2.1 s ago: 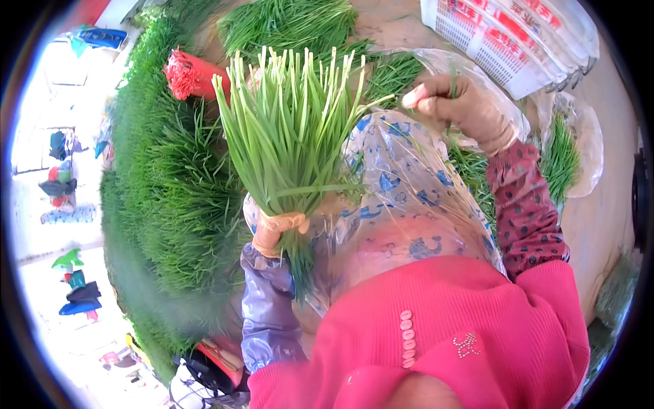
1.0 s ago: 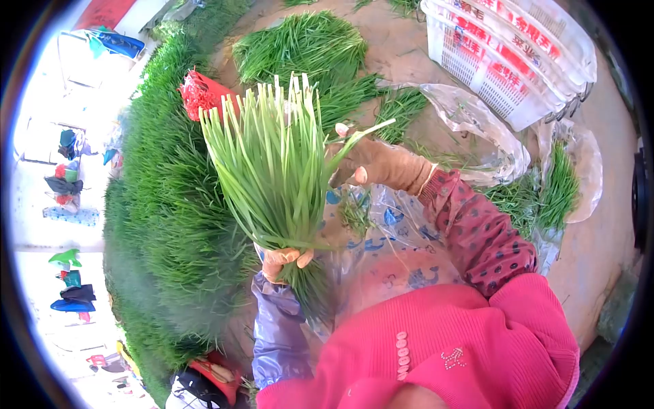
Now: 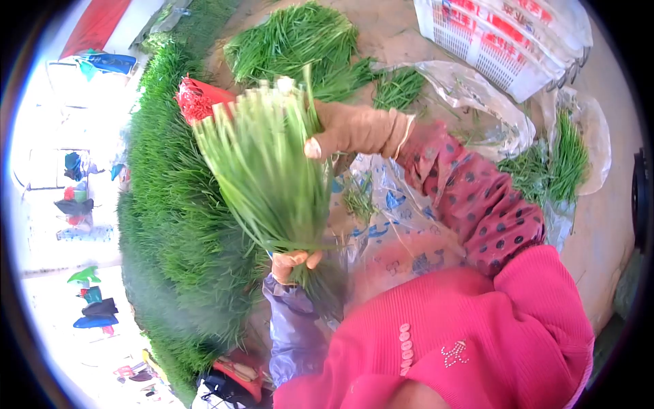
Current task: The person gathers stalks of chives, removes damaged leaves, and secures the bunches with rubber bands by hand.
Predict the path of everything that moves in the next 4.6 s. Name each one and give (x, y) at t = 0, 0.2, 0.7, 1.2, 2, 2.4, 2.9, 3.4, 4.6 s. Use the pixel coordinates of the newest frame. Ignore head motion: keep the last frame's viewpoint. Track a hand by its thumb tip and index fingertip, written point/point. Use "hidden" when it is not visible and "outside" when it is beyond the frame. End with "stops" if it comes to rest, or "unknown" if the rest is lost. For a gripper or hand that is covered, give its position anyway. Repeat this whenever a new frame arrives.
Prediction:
long chive bunch with pale stems: (276, 184) (305, 177) (366, 185) (355, 186) (540, 99) (546, 107) (347, 189) (342, 198) (314, 195)
left hand: (296, 259)/(305, 233) (341, 250)/(335, 222) (376, 251)/(376, 212) (369, 207)/(305, 168) (375, 219)/(334, 171) (361, 224)/(330, 160) (363, 196)/(343, 120) (347, 198)/(346, 138) (248, 175)/(256, 145)
right hand: (303, 159)/(275, 106) (315, 154)/(287, 99) (367, 130)/(334, 86) (330, 157)/(310, 120) (576, 47)/(575, 29) (532, 45)/(514, 7) (293, 165)/(275, 126) (320, 66)/(313, 69) (351, 181)/(350, 179)

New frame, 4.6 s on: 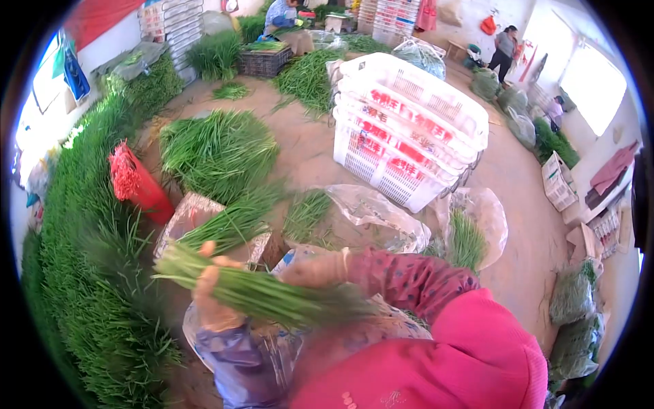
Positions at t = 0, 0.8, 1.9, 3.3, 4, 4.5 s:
long chive bunch with pale stems: (264, 292) (315, 179) (214, 226) (236, 234) (237, 223) (237, 223)
shorter green chive bunch: (307, 215) (307, 215) (307, 215) (307, 215) (307, 215) (304, 182)
left hand: (209, 268)/(212, 243) (269, 242)/(234, 227) (210, 270)/(211, 279) (205, 262)/(189, 225) (201, 221)/(196, 232) (201, 253)/(181, 231)
right hand: (284, 285)/(279, 284) (311, 214)/(292, 183) (222, 217)/(210, 203) (237, 187)/(231, 186) (295, 234)/(287, 232) (299, 220)/(294, 215)

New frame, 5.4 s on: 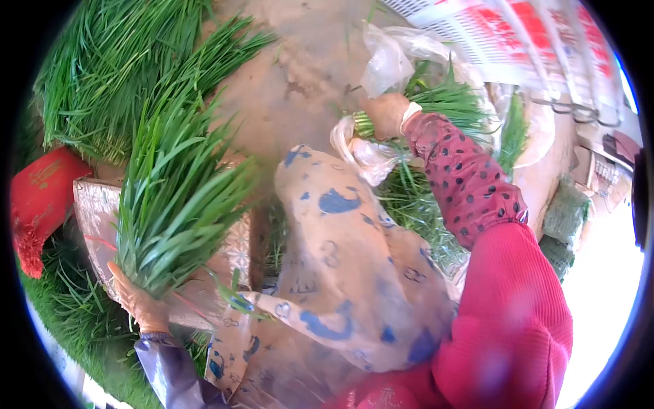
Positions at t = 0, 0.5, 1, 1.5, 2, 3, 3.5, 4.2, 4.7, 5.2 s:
shorter green chive bunch: (429, 110) (605, 247) (590, 332) (573, 306) (563, 303) (546, 388) (439, 403) (507, 390) (513, 394) outside
translucent white plastic bag: (399, 102) (510, 166) (565, 265) (519, 215) (513, 202) (486, 176) (486, 176) (486, 176) (486, 176) (409, 137)
left hand: (159, 285)/(111, 262) (174, 305)/(102, 272) (515, 353)/(559, 299) (520, 247)/(519, 229) (521, 235)/(524, 224) (486, 383)/(489, 349) outside outside/(434, 385) (438, 396)/(432, 366) outside
right hand: (380, 132)/(371, 112) (529, 190)/(534, 157) (569, 289)/(583, 262) (553, 262)/(568, 241) (571, 276)/(579, 263) (550, 355)/(559, 330) (426, 184)/(427, 172) (488, 253)/(484, 244) (467, 276)/(472, 267) (422, 210)/(417, 204)

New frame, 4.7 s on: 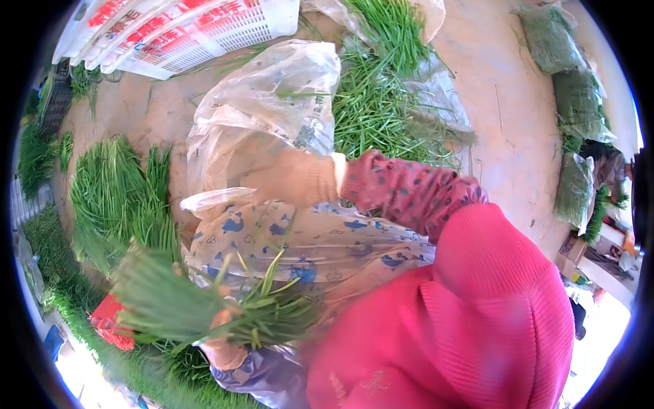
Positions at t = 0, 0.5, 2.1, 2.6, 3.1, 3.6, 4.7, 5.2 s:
shorter green chive bunch: (209, 307) (200, 330) (206, 361) (209, 351) (206, 350) (206, 366) (205, 363) (212, 349)
translucent white plastic bag: (266, 123) (260, 128) (250, 75) (340, 119) (336, 113) (352, 47) (485, 20) (480, 112)
left hand: (227, 311)/(191, 275) (211, 341)/(185, 311) (209, 373)/(182, 346) (207, 356)/(186, 331) (200, 355)/(192, 336) (210, 377)/(185, 343) (203, 377)/(177, 339) (205, 361)/(162, 327)
right hand: (267, 203)/(249, 198) (309, 163)/(307, 162) outside (464, 128)/(470, 124) (302, 132)/(304, 126) (432, 39)/(420, 15) (563, 90)/(568, 75) (550, 151)/(556, 147)

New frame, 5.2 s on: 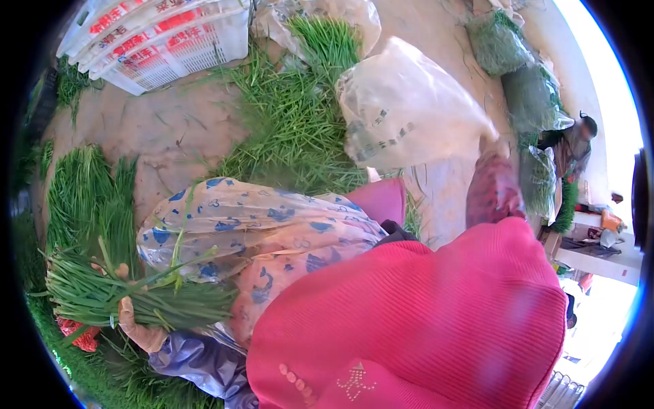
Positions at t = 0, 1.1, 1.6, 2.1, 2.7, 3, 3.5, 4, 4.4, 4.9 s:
shorter green chive bunch: (138, 297) (134, 310) (141, 331) (93, 318) (167, 125) (177, 140) (166, 133) (179, 132) stops
translucent white plastic bag: (409, 107) (355, 112) stops
left hand: (127, 301)/(101, 268) (151, 315)/(141, 292) (162, 339)/(147, 316) (87, 318)/(78, 292) (161, 109)/(170, 108) (168, 134)/(171, 130) (162, 130)/(170, 119) (174, 129)/(186, 119) (177, 128)/(182, 123) (181, 130)/(185, 126)
right hand: (481, 127)/(489, 123) (110, 307)/(111, 306) (88, 321)/(72, 296) (78, 294)/(55, 249) (176, 140)/(182, 124) (188, 153)/(185, 135) (146, 112)/(151, 110) (130, 111)/(130, 96) (131, 60)/(132, 59) (160, 107)/(164, 101)

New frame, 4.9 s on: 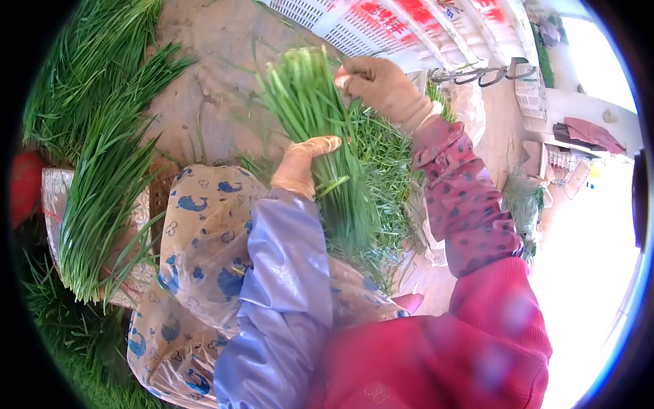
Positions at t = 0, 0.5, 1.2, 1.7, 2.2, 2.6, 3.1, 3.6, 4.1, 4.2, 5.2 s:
shorter green chive bunch: (325, 143) (320, 137) (321, 162) (299, 131) (317, 125) (241, 245) (220, 362) (190, 341) (192, 331) (201, 324) (258, 320)
left hand: (334, 141)/(336, 137) (319, 123)/(325, 121) (301, 136)/(320, 148) (303, 128)/(321, 128) (337, 148)/(345, 137) (272, 292)/(286, 278) (267, 401)/(252, 354) (237, 388)/(240, 351) (243, 377)/(233, 342) (246, 377)/(235, 340) (281, 372)/(270, 346)
right hand: (339, 86)/(336, 76) (322, 160)/(325, 119) (321, 174)/(324, 167) (317, 154)/(325, 138) (341, 201)/(352, 171) (419, 276)/(411, 226) (397, 353)/(383, 337) (378, 330)/(365, 254) (393, 221)/(377, 209) (422, 190)/(408, 174) (411, 264)/(416, 211)

